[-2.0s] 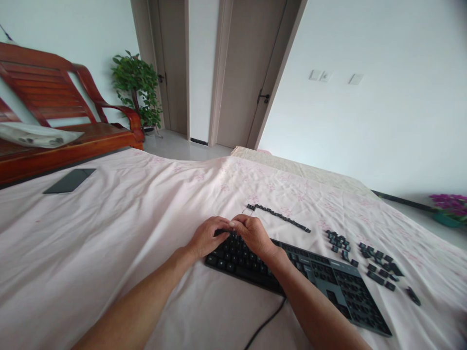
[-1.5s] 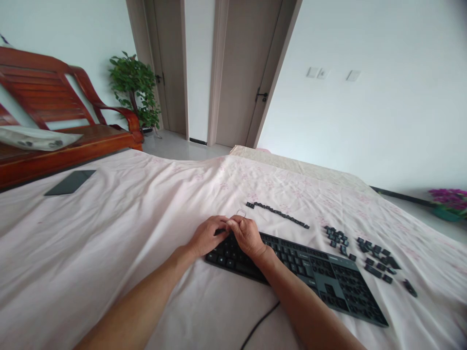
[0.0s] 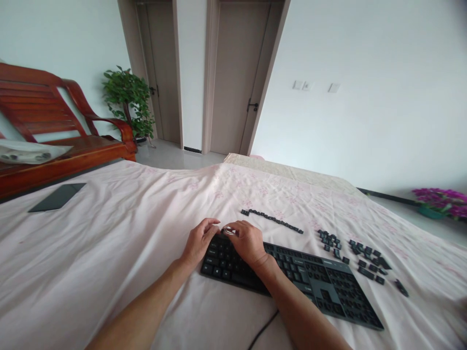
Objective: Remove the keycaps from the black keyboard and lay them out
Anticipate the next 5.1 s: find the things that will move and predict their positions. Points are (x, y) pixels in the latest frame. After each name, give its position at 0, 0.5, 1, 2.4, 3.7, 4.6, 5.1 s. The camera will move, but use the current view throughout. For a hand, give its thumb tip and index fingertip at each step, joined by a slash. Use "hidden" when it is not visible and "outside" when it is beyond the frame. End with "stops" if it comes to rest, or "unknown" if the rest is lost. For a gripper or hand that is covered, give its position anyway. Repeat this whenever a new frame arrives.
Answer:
wire keycap puller: (231, 230) (255, 214) (255, 214) hidden (233, 233) (262, 217) (261, 216)
black keycap: (223, 230) (251, 214) stops
black keycap: hidden hidden hidden hidden (228, 230) (257, 217) (256, 217)
left hand: (218, 226)/(219, 223) (217, 228)/(220, 224) (217, 229)/(220, 225) (229, 242)/(231, 240) (224, 229)/(227, 227) stops
right hand: (227, 230)/(225, 229) (257, 215)/(256, 214) (255, 214)/(253, 214) (221, 239)/(224, 243) (236, 227)/(226, 220) (261, 217)/(260, 217) (260, 216)/(259, 217)

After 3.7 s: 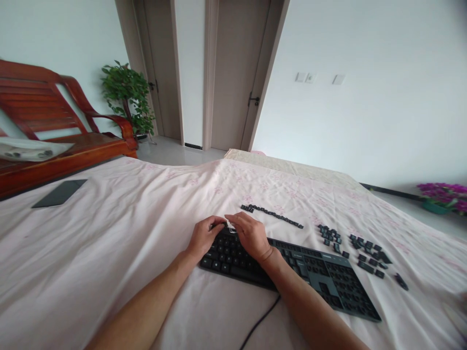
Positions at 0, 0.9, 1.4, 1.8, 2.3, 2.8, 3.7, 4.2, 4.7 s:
wire keycap puller: (232, 227) (262, 212) (261, 211) (257, 220) (243, 233) (243, 225) (260, 236) (246, 231) (238, 231)
black keycap: (227, 225) (257, 212) stops
left hand: (223, 224)/(226, 221) (223, 226)/(226, 219) (223, 226)/(227, 221) (225, 227)/(230, 226) (236, 242)/(237, 236) (234, 239)/(235, 241) (242, 240)/(242, 239) (239, 229)/(238, 222) (236, 225)/(232, 212)
right hand: (235, 222)/(225, 215) (261, 213)/(260, 212) (260, 212)/(259, 213) (258, 204)/(250, 214) (239, 222)/(234, 231) (232, 228)/(232, 238) (255, 226)/(246, 240) (245, 227)/(238, 229) (232, 232)/(230, 227)

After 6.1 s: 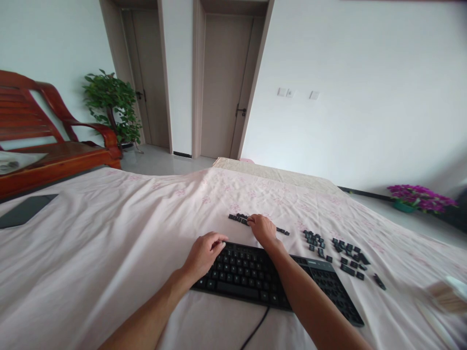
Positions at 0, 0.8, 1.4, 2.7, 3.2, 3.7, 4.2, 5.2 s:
black keyboard: (268, 279) (269, 280) (269, 284) (280, 291) stops
wire keycap puller: (251, 221) (280, 239) (289, 253) (238, 250) (250, 250) (262, 252) (239, 245) (258, 223)
black keycap: hidden hidden hidden hidden hidden hidden (236, 248) (254, 226)
left hand: (223, 243)/(230, 239) (219, 234)/(219, 239) (222, 232)/(224, 233) (237, 259)/(238, 259) (241, 264)/(239, 261) (237, 251)/(241, 238) (235, 246)/(236, 229) (237, 249)/(241, 241)
right hand: (250, 222)/(249, 222) (276, 239)/(280, 246) (288, 250)/(292, 259) (234, 255)/(232, 257) (243, 252)/(240, 259) (256, 247)/(246, 247) (241, 246)/(237, 244) (258, 225)/(256, 224)

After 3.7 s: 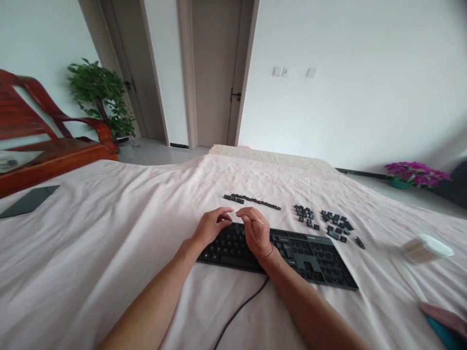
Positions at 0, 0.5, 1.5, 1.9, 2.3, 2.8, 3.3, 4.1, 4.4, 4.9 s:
wire keycap puller: (250, 219) (231, 217) (251, 200) (251, 200) (251, 206) (245, 215) (246, 226) (244, 221) (242, 221) (256, 201)
black keycap: hidden (226, 216) (246, 202) stops
black keycap: hidden hidden hidden hidden hidden hidden hidden hidden (235, 220) (251, 203)
left hand: (230, 222)/(234, 211) (228, 218)/(229, 204) (230, 221)/(234, 215) (230, 221)/(234, 216) (231, 222)/(235, 219) (233, 225)/(235, 227) (238, 235)/(239, 233) (234, 224)/(236, 212) (234, 222)/(233, 207) (233, 223)/(236, 212)
right hand: (244, 215)/(236, 216) (232, 217)/(229, 216) (251, 202)/(249, 201) (251, 198)/(250, 200) (250, 197)/(239, 207) (238, 214)/(232, 227) (244, 220)/(236, 232) (243, 219)/(237, 216) (238, 222)/(236, 221) (255, 203)/(254, 203)

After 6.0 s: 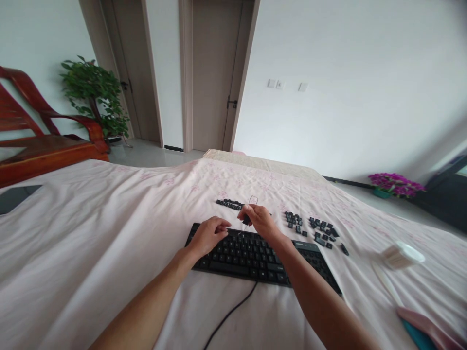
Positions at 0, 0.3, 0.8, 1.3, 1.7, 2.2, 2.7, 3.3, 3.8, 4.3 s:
wire keycap puller: (247, 216) (240, 225) (237, 232) (247, 232) (248, 232) (238, 227) (253, 207) (252, 207) (259, 209) (249, 226)
black keycap: hidden hidden hidden hidden hidden (233, 229) (249, 208) stops
left hand: (226, 232)/(232, 226) (226, 236)/(232, 231) (228, 235)/(232, 237) (238, 240)/(238, 239) (232, 234)/(237, 225) (232, 233)/(231, 213) (230, 235)/(236, 219) (230, 235)/(237, 222) (231, 236)/(238, 226) (233, 239)/(238, 233)
right hand: (244, 204)/(239, 218) (235, 220)/(234, 229) (230, 229)/(229, 236) (246, 226)/(239, 238) (244, 227)/(237, 227) (235, 229)/(235, 229) (253, 208)/(251, 208) (251, 209)/(249, 209) (253, 202)/(248, 214) (240, 225)/(238, 234)

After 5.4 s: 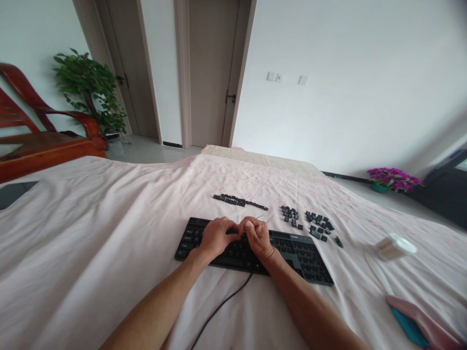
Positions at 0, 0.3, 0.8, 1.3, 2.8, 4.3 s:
wire keycap puller: (254, 223) (256, 234) (238, 225) (253, 204) (251, 224) (245, 228)
black keycap: hidden hidden (232, 225) (249, 205) stops
left hand: (238, 237)/(238, 233) (233, 230)/(235, 225) (232, 228)/(230, 210) (230, 231)/(236, 222) (232, 231)/(238, 227) (232, 233)/(238, 230)
right hand: (245, 219)/(241, 235) (243, 225)/(234, 226) (234, 223)/(232, 224) (252, 204)/(251, 205) (248, 216)/(243, 222) (241, 226)/(242, 227)

